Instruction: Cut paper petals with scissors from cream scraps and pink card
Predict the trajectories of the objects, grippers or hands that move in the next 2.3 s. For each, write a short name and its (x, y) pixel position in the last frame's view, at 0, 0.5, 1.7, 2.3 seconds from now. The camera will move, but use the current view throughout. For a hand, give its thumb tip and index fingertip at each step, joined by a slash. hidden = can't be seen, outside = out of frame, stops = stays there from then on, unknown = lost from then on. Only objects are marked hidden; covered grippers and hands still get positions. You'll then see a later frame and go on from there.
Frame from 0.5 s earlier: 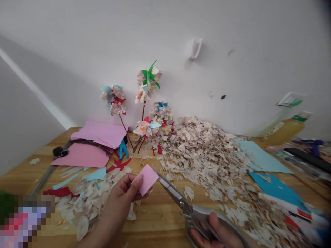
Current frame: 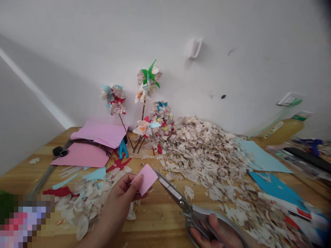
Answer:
small folded pink card: (148, 178) (147, 179) (162, 217) (147, 194)
silver scissors: hidden (195, 197) (186, 198) (182, 205)
left hand: (142, 176)/(141, 186) (143, 178)/(142, 189) (168, 209)/(169, 215) (154, 191)/(154, 194)

